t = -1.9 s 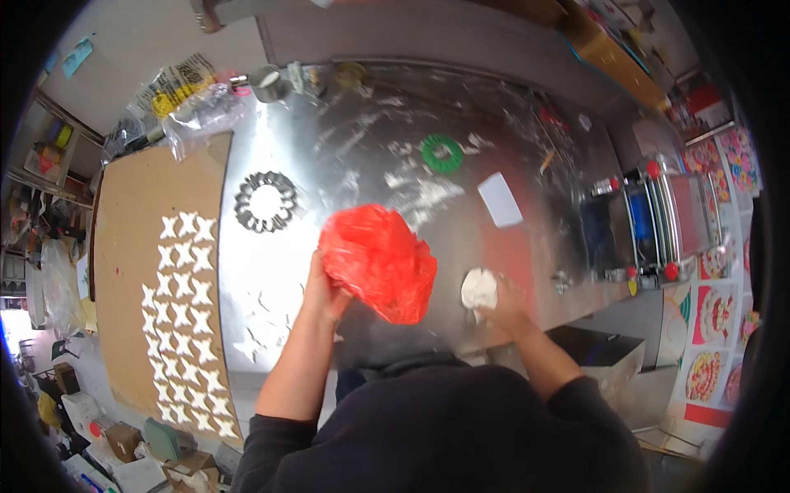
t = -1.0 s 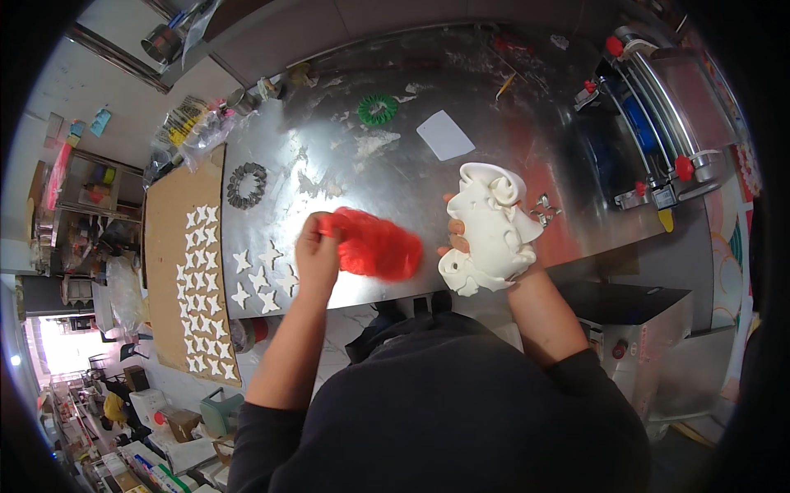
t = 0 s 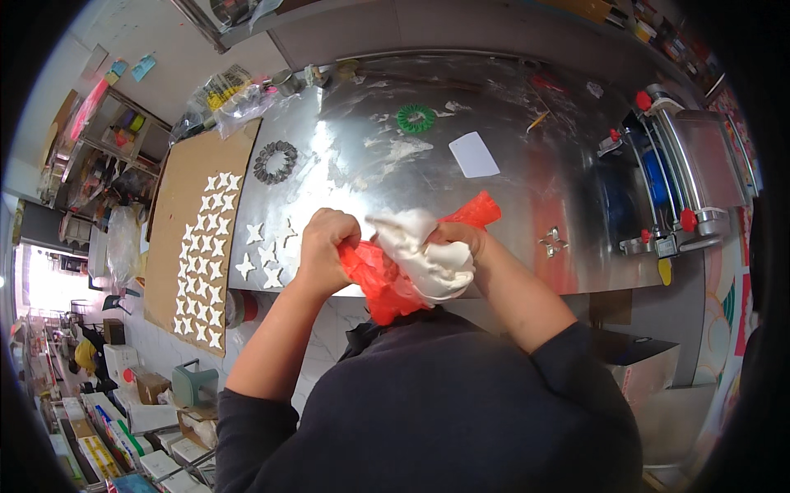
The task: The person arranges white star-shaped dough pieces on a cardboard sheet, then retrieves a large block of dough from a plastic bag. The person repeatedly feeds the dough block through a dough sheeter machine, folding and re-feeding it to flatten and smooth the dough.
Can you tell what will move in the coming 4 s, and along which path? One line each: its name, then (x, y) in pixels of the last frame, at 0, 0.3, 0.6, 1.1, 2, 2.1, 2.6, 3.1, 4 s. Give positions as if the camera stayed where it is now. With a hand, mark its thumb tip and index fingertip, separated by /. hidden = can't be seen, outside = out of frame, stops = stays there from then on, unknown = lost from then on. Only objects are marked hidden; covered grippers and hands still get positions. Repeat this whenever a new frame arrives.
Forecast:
red plastic bag: (389, 281) (421, 253) (428, 261) (385, 267) (545, 217) (548, 208) (532, 206) stops
lump of white dough scraps: (426, 253) (448, 289) (428, 278) (391, 257) hidden hidden hidden hidden hidden
white star-shaped dough piece: (246, 266) (246, 266) (246, 266) (246, 266) (246, 266) (246, 266) (255, 263) (194, 234) (202, 214)
left hand: (377, 258)/(341, 248) (410, 275)/(385, 256) (439, 316)/(410, 282) (303, 222)/(310, 232) (277, 286)/(271, 281) (262, 283)/(250, 277) (268, 272)/(259, 263) (200, 241)/(202, 240) (204, 219)/(202, 220)
right hand: (423, 241)/(380, 242) (410, 291)/(397, 287) (380, 298)/(378, 274) (483, 284)/(482, 263) (587, 202)/(582, 203) (586, 207)/(599, 210) (322, 280)/(312, 256) stops

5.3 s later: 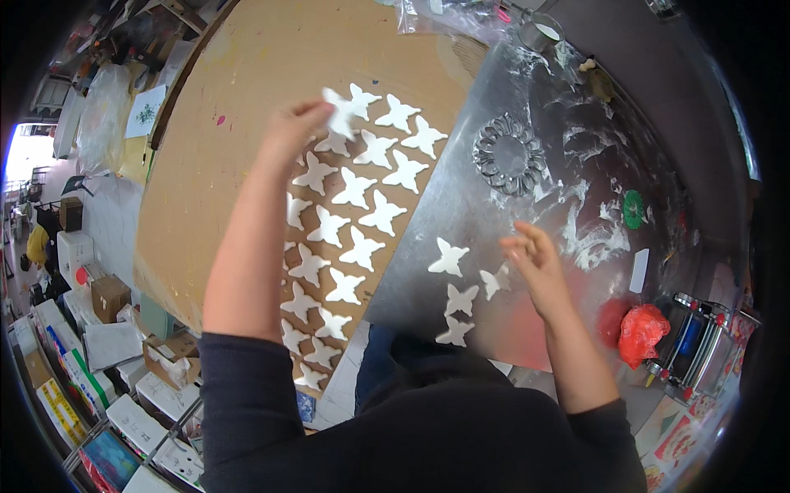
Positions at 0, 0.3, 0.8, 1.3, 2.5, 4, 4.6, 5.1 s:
white star-shaped dough piece: (339, 112) (317, 107) stops
white star-shaped dough piece: (495, 281) (495, 281) (495, 281) (495, 281) (484, 283) (444, 104) stops
white star-shaped dough piece: (460, 299) (460, 299) (460, 299) (460, 299) (464, 296) (470, 294) (465, 248) (424, 109)
left hand: (330, 109)/(326, 105) (308, 105)/(308, 103) (309, 108)/(307, 107) (304, 107)/(298, 108) (454, 306)/(456, 292) (457, 304)/(463, 297) (467, 251)/(460, 249) (416, 186)/(394, 170)
right hand: (508, 254)/(513, 223) (521, 287)/(524, 264) (511, 290)/(513, 268) (515, 306)/(518, 287) (478, 285)/(487, 281) (468, 100)/(471, 87) (471, 255)/(464, 232) (426, 133)/(426, 92)

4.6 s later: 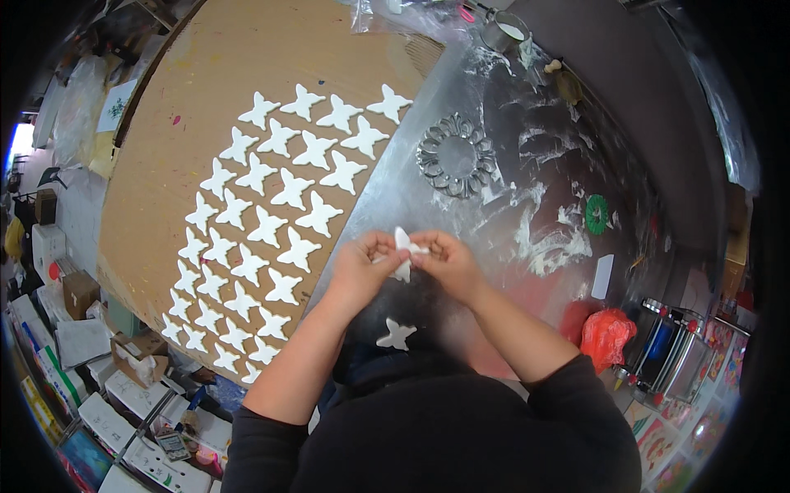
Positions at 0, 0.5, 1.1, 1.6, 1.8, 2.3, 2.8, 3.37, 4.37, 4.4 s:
white star-shaped dough piece: (402, 250) (364, 109) (357, 85) stops
white star-shaped dough piece: (402, 272) (402, 272) (402, 272) (402, 272) (402, 272) (402, 272) (402, 272) (386, 259) (325, 67) (325, 70)
white star-shaped dough piece: (396, 334) (396, 334) (396, 334) (396, 334) (396, 334) (396, 334) (396, 334) (396, 334) (408, 275) (407, 274)
left hand: (405, 253)/(398, 252) (351, 187)/(332, 171) (376, 252)/(358, 226) (364, 289)/(357, 272) (376, 297)/(371, 285) (380, 291)/(373, 290) (378, 290)/(373, 289) (392, 323)/(383, 311) (407, 286)/(408, 264) (408, 287)/(409, 263)
right hand: (410, 258)/(405, 234) (366, 133)/(370, 91) (361, 101)/(366, 72) (415, 211)/(419, 188) (404, 251)/(410, 227) (357, 98)/(368, 72) (358, 84)/(372, 59) (392, 277)/(396, 249) (338, 61)/(339, 57) (333, 61)/(334, 58)

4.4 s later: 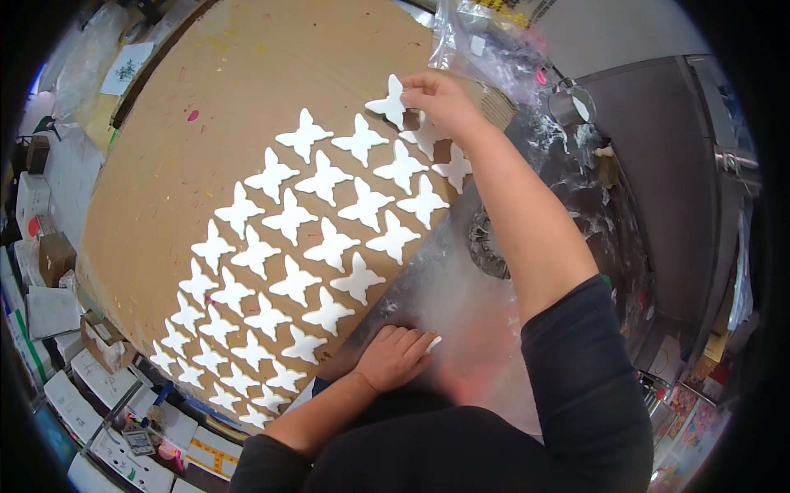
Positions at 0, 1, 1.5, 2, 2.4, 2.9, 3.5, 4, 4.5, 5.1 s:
white star-shaped dough piece: (433, 344) (434, 344) (325, 86) (338, 101) (336, 102) (342, 102) (363, 108) (363, 108) (363, 108) hidden
ring-shaped metal cutter: (488, 242) (488, 242) (488, 242) (488, 242) (488, 242) (488, 242) (488, 242) (488, 242) (537, 178) (583, 198)
small metal butterfly cutter: hidden hidden hidden hidden hidden hidden hidden (555, 411) (525, 432) hidden
left hand: (429, 353)/(436, 333) (427, 356)/(440, 338) (327, 71)/(325, 58) (340, 89)/(341, 80) (336, 94)/(342, 86) (326, 122)/(355, 97) (414, 363)/(433, 339) (442, 283)/(434, 277) (492, 170)/(478, 169) (483, 410)/(482, 397)
right hand: (402, 94)/(400, 88) (400, 101)/(416, 70) (433, 320)/(434, 299) (433, 324)/(435, 301) (432, 324)/(434, 303) (426, 326)/(433, 303) (431, 311)/(443, 284) (573, 416)/(571, 406) (537, 427)/(536, 422) (510, 409)/(508, 420)

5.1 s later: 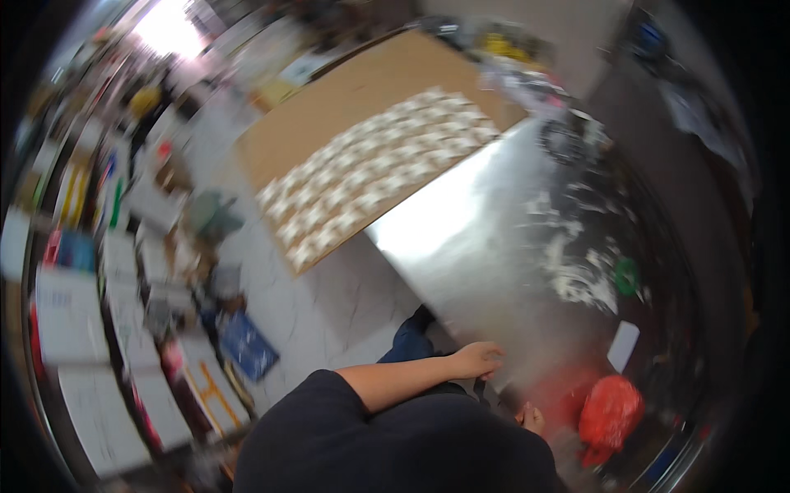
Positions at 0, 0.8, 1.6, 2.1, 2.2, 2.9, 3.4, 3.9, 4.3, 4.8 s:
large clear plastic bag: hidden (181, 256) (181, 256) (181, 256) (181, 256) (152, 241) (91, 208) (97, 191) (104, 228) (426, 453)
large white dough block: hidden hidden hidden (176, 253) (176, 253) (156, 242) (100, 193) (116, 208) (133, 356) (352, 464)
left hand: (497, 364)/(500, 356) (254, 422)/(255, 417) (189, 309)/(192, 310) (182, 268)/(186, 269) (183, 268)/(189, 274) (145, 251)/(147, 248) (72, 214)/(72, 207) (61, 171)/(60, 164) (18, 216)/(12, 221) unknown
right hand: (529, 401)/(524, 415) (123, 467)/(99, 491) (154, 243)/(159, 240) (210, 233)/(214, 240) (214, 232)/(219, 238) (209, 229)/(214, 233) (157, 229)/(165, 203) (153, 236)/(146, 211) (219, 334)/(217, 320) (513, 408)/(522, 375)

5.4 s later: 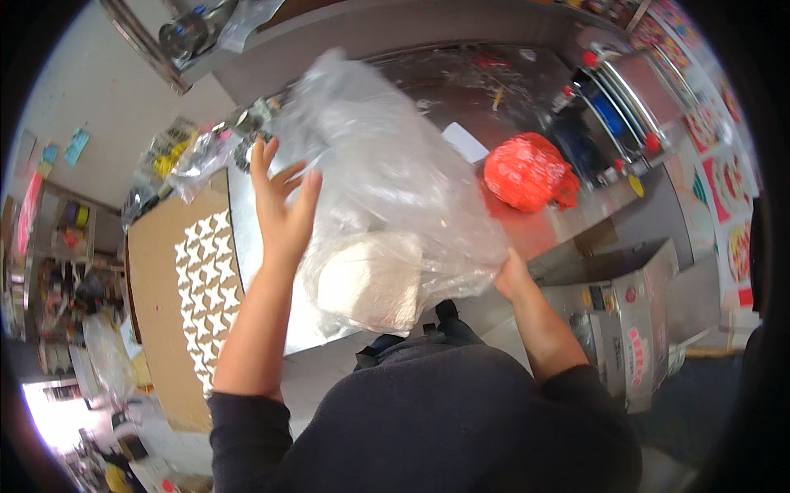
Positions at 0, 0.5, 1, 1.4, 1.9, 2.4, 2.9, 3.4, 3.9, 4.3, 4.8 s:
large clear plastic bag: (389, 197) (430, 215) (412, 240) (393, 259) (383, 261) (386, 247) (441, 258) (446, 274) (382, 405) (405, 470) outside
large white dough block: (370, 281) (381, 277) (380, 269) (377, 281) (373, 277) (370, 287) (419, 330) (460, 341) (502, 168) (457, 215) (454, 227)
left hand: (316, 177)/(280, 150) (389, 257)/(350, 238) (295, 327)/(305, 327) (301, 347)/(295, 347) (333, 326)/(328, 332) (343, 270)/(330, 272) (367, 305)/(384, 305) (341, 348)/(350, 334) outside outside/(438, 491) outside
right hand: (500, 242)/(482, 236) (455, 168)/(442, 143) (469, 246)/(469, 270) (386, 299)/(363, 290) (393, 262)/(386, 247) (359, 274)/(357, 244) (447, 321)/(421, 302) (472, 331)/(457, 317) (589, 138)/(551, 127) (494, 189)/(485, 194) (485, 223)/(478, 220)

